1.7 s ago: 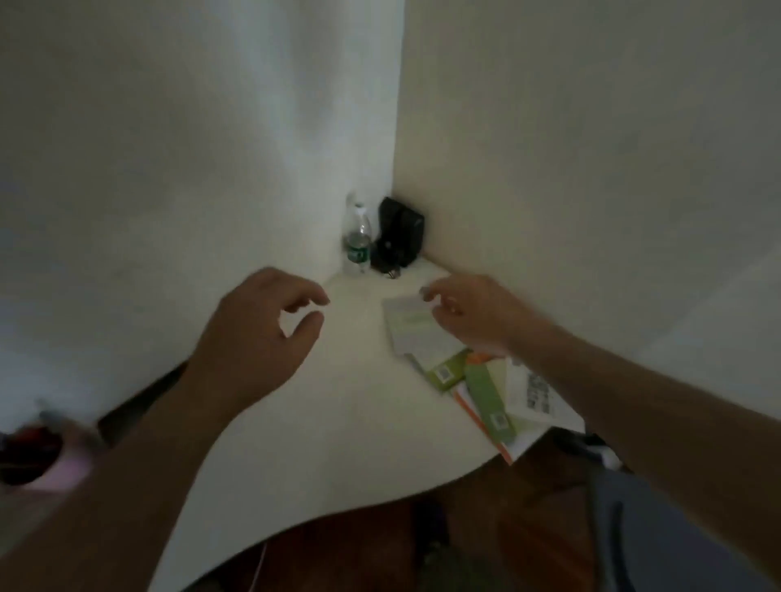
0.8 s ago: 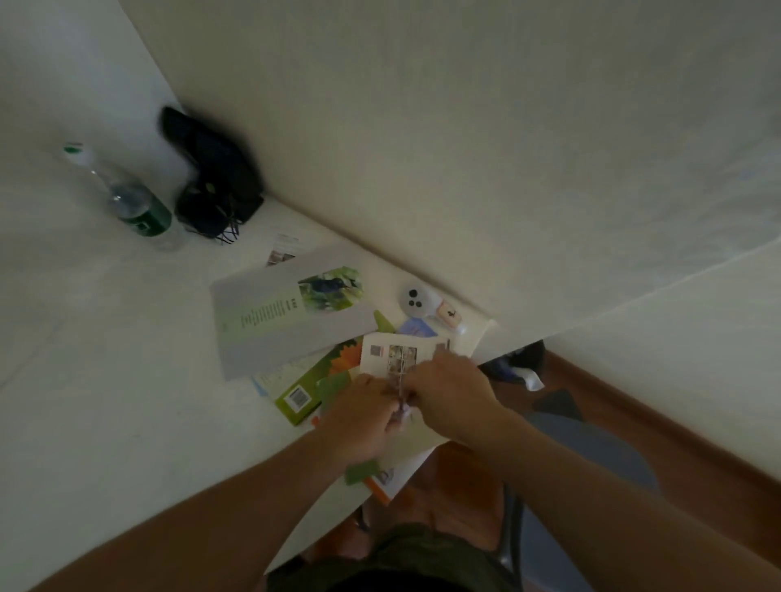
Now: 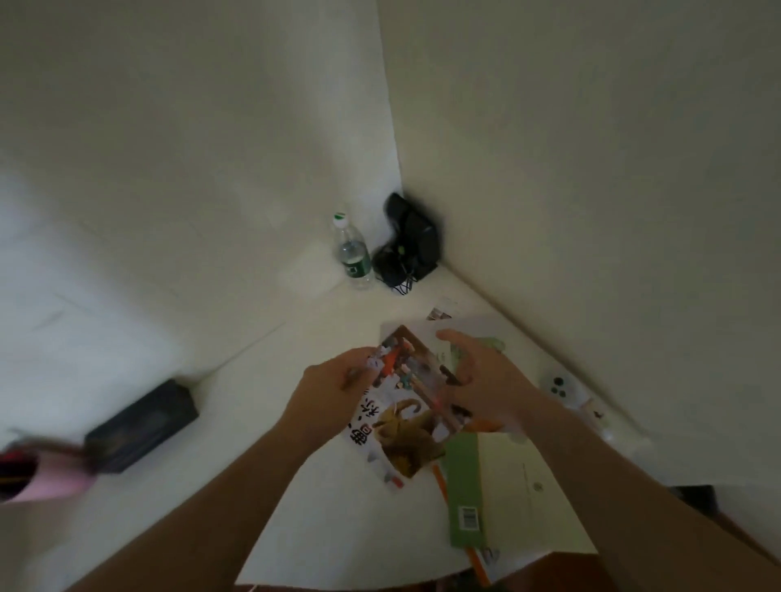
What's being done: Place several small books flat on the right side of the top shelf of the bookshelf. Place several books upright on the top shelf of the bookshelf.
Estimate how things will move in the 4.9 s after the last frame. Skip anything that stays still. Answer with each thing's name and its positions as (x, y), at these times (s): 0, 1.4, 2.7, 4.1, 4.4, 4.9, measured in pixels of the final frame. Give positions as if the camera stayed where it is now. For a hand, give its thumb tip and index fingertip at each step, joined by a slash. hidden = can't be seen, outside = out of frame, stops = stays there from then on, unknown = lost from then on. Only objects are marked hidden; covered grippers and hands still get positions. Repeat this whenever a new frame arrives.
small picture book with elephant cover: (402, 409) outside hidden hidden hidden hidden
magazine with blue bird cover: (454, 338) (454, 338) (454, 338) (426, 353) (416, 359) (282, 408)
left hand: (372, 362)/(383, 354) outside unknown
right hand: (430, 387)/(434, 335) (117, 445)/(97, 391) (123, 353)/(103, 340) (453, 353)/(461, 336) (444, 365)/(455, 348) (288, 425)/(288, 410)

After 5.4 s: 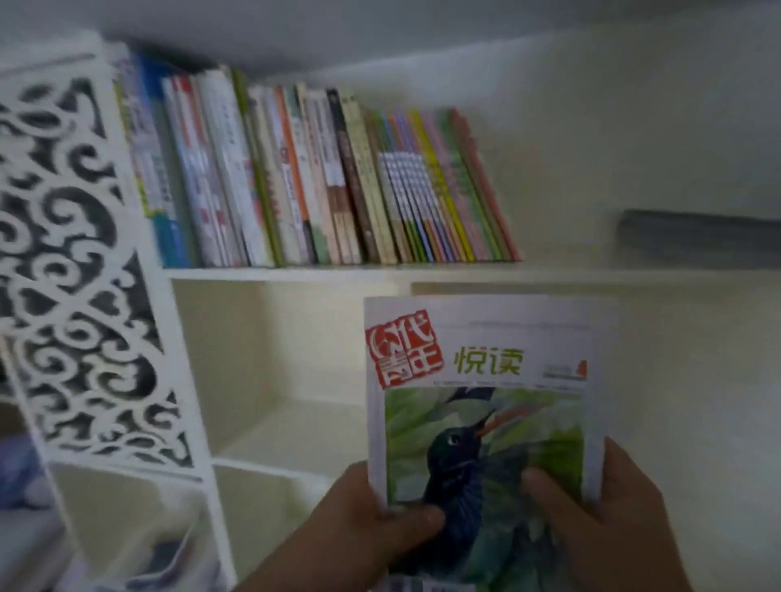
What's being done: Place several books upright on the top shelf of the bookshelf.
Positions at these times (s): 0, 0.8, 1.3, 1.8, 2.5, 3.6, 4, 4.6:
magazine with blue bird cover: (486, 446) (67, 143) (98, 127) (137, 129) (213, 154) (193, 141) hidden hidden
left hand: (450, 513)/(458, 450) (84, 209)/(72, 208) (124, 193)/(110, 182) (143, 211)/(90, 117) (222, 174)/(231, 182) (226, 209)/(221, 191) (379, 432)/(383, 417) outside
right hand: (519, 482)/(547, 439) (216, 207)/(207, 137) (253, 208)/(248, 162) (253, 204)/(251, 174) (237, 188)/(250, 186) (240, 234)/(237, 200) (432, 457)/(422, 421) outside

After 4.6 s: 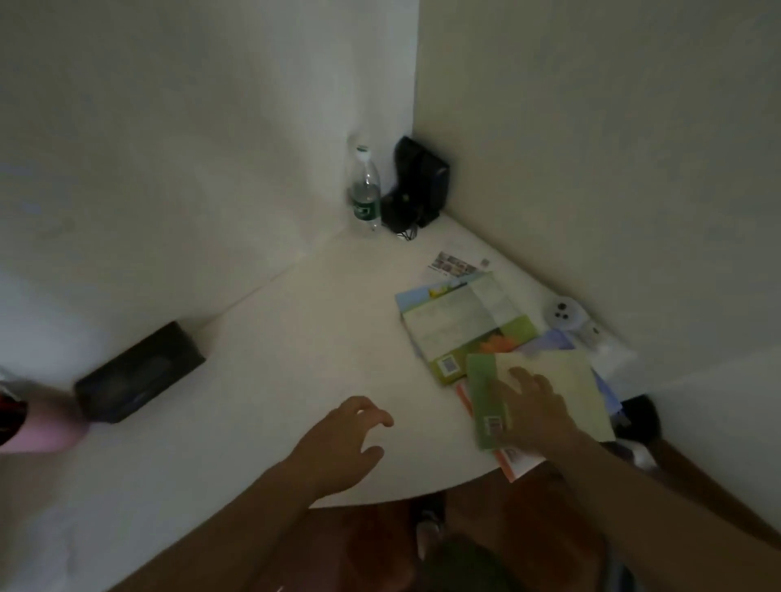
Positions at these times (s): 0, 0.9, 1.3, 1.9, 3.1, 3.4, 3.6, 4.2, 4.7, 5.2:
cream and green paperback book: (539, 397) (540, 378) (464, 307) (363, 314) (221, 296) outside hidden hidden hidden hidden
left hand: (384, 446)/(392, 420) (501, 399)/(500, 394) (413, 337)/(428, 329) (359, 332)/(353, 322) (179, 357)/(172, 326) outside unknown
right hand: (489, 429)/(491, 370) (583, 386)/(589, 381) (477, 349)/(480, 328) (396, 352)/(400, 318) (260, 331)/(252, 298) unknown

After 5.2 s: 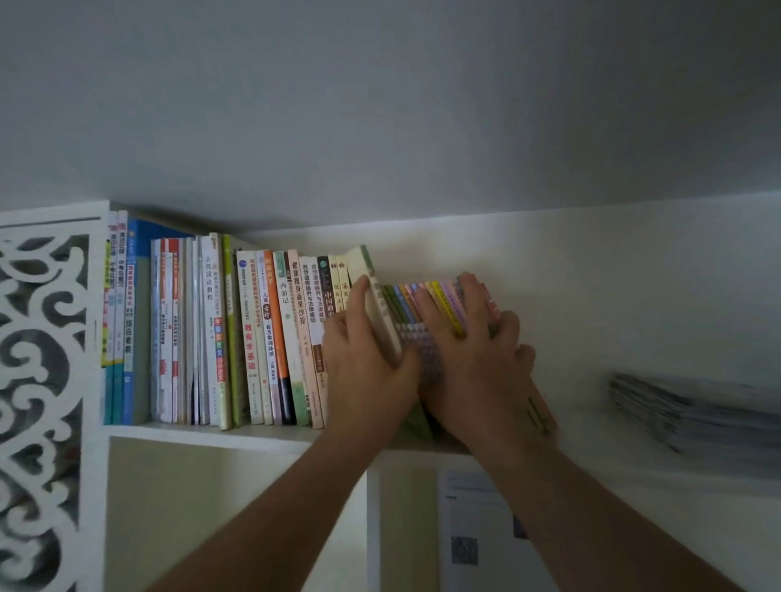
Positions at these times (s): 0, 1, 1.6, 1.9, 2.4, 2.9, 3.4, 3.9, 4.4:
cream and green paperback book: (382, 330) (361, 361) (356, 344) (352, 334) (354, 327) (58, 303) (180, 282) (299, 295) (321, 338)
bunch of thin books with colorful spines: (445, 342) (417, 348) (405, 343) (406, 343) (405, 339) (452, 352) stops
left hand: (418, 341)/(361, 273) (357, 255)/(354, 234) (348, 297)/(348, 234) (346, 298)/(349, 229) (368, 289)/(340, 221) (37, 226)/outside (149, 218)/(114, 132) (305, 271)/(294, 199) (326, 256)/(318, 222)
right hand: (414, 362)/(430, 289) (388, 416)/(448, 296) (386, 415)/(440, 296) (383, 417)/(440, 294) (380, 418)/(443, 290) (292, 291)/(297, 233) (330, 295)/(337, 257) (333, 294)/(349, 281) (332, 297)/(338, 283)

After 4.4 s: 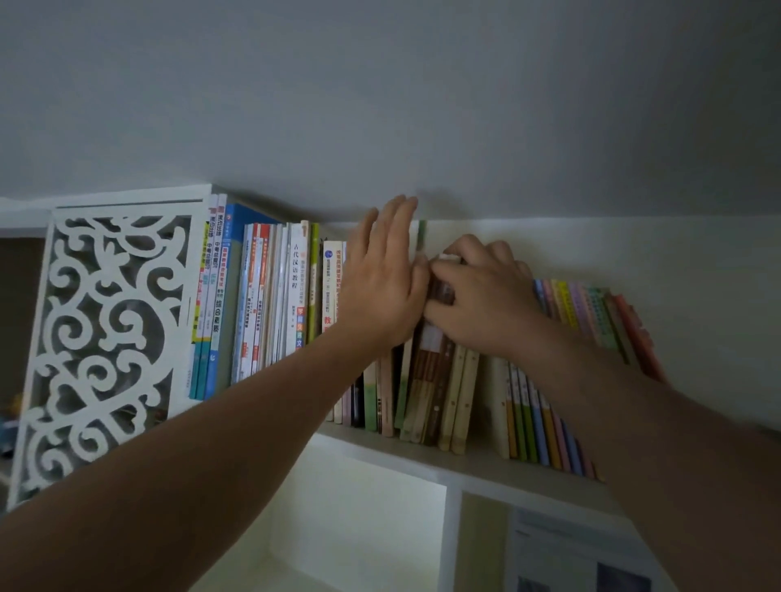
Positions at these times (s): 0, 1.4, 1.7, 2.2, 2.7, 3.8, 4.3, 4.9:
bunch of thin books with colorful spines: (580, 385) (526, 378) (507, 370) (540, 381) stops
left hand: (419, 253)/(412, 215) (428, 263)/(416, 228) (434, 289)/(421, 240) outside unknown
right hand: (421, 298)/(426, 283) (573, 380)/(590, 377) (520, 387)/(567, 374) outside unknown

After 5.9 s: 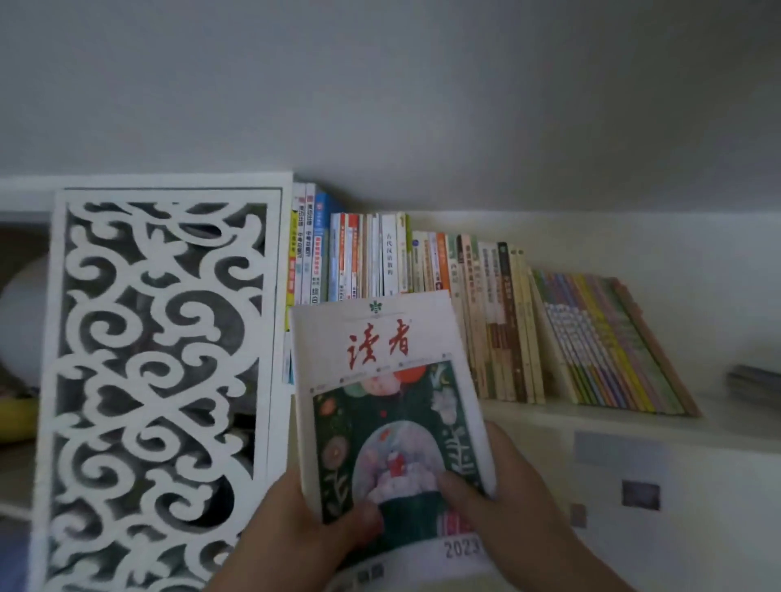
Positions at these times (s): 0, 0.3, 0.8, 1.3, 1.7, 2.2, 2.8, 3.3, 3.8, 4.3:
white magazine with dark green floral cover and red title: (393, 439) (228, 385) (279, 305) (367, 264) (381, 268) (370, 262) (383, 268) (351, 312) (392, 315) (403, 299)
left hand: (387, 505)/(376, 447) (243, 431)/(218, 403) (286, 352)/(276, 330) (352, 337)/(346, 281) (384, 334)/(366, 264) (402, 344)/(399, 298) (417, 310)/(415, 284) (384, 384)/(404, 347) (359, 276)/(409, 283) (429, 313)/(442, 319)
right hand: (432, 470)/(445, 421) (365, 364)/(368, 336) (381, 319)/(400, 230) (381, 316)/(394, 275) (387, 321)/(396, 269) (388, 310)/(398, 265) (390, 308)/(401, 263) (403, 302)/(405, 259) (400, 320)/(407, 262) (390, 318)/(404, 270)

